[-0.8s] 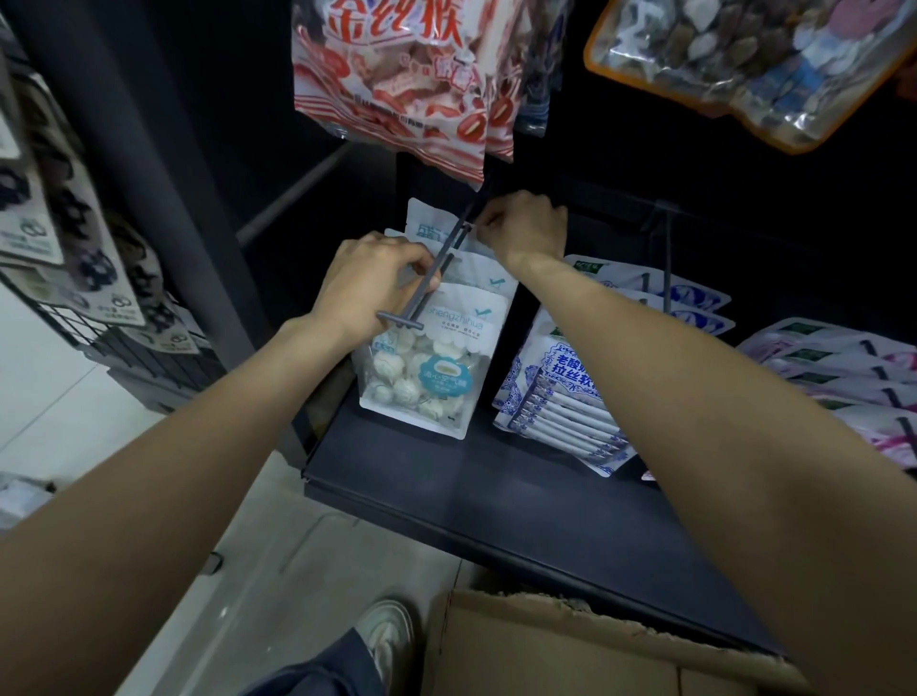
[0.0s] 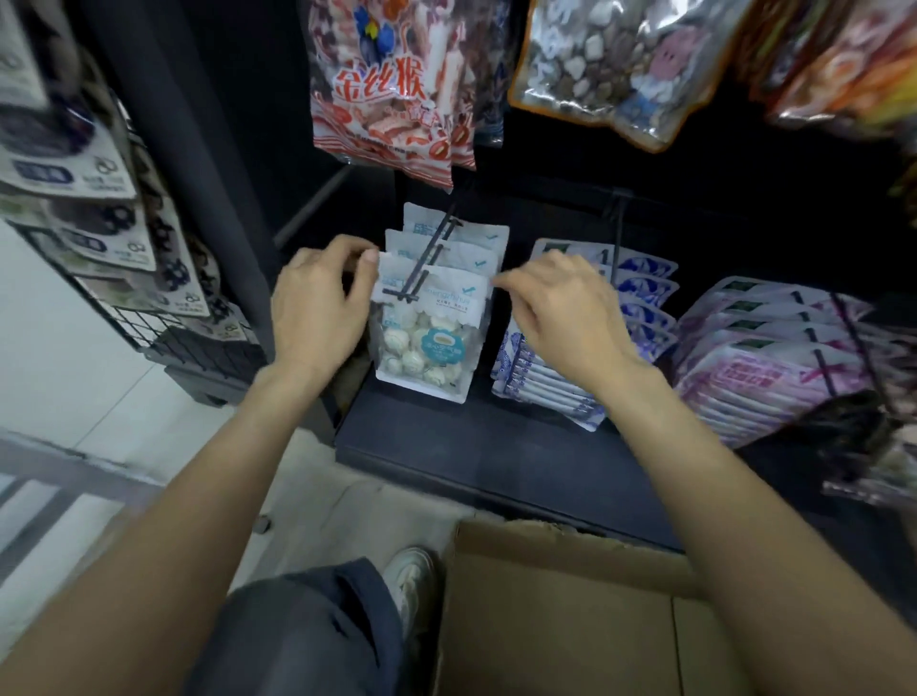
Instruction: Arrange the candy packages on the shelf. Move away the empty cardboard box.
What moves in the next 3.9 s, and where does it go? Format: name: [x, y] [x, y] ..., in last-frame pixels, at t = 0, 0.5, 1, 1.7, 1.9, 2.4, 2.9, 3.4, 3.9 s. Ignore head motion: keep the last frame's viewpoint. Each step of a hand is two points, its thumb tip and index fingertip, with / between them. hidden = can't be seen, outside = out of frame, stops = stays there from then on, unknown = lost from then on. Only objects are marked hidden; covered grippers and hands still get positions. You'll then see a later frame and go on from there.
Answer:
empty brown cardboard box: [595, 624] outside outside outside outside outside hidden hidden outside
left hand: [366, 247]/[370, 244] [508, 588]/[480, 542] [574, 683]/[540, 588] [775, 657]/[773, 628] [882, 692]/[871, 665] outside unknown
right hand: [524, 293]/[500, 278] [659, 680]/[652, 641] outside outside outside unknown

